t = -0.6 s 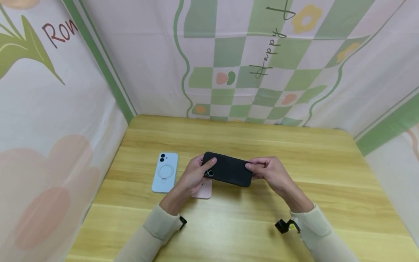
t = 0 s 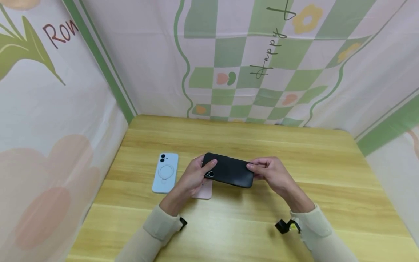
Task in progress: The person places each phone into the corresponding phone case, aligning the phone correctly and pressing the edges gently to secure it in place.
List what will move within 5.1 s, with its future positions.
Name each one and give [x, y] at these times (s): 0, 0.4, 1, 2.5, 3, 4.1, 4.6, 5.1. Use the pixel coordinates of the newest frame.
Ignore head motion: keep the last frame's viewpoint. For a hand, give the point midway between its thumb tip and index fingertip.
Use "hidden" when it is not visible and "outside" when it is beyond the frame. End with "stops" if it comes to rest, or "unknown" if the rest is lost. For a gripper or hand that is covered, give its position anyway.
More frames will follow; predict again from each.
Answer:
phone in black case: [228, 170] [228, 170] [229, 169] [225, 164] [226, 165] [229, 157] [228, 157] [235, 175]
left hand: [226, 159] [226, 159] [226, 157] [222, 154] [222, 154] [231, 155] [231, 156] [238, 171]
right hand: [255, 166] [255, 167] [255, 164] [250, 176] [250, 177] [251, 171] stops

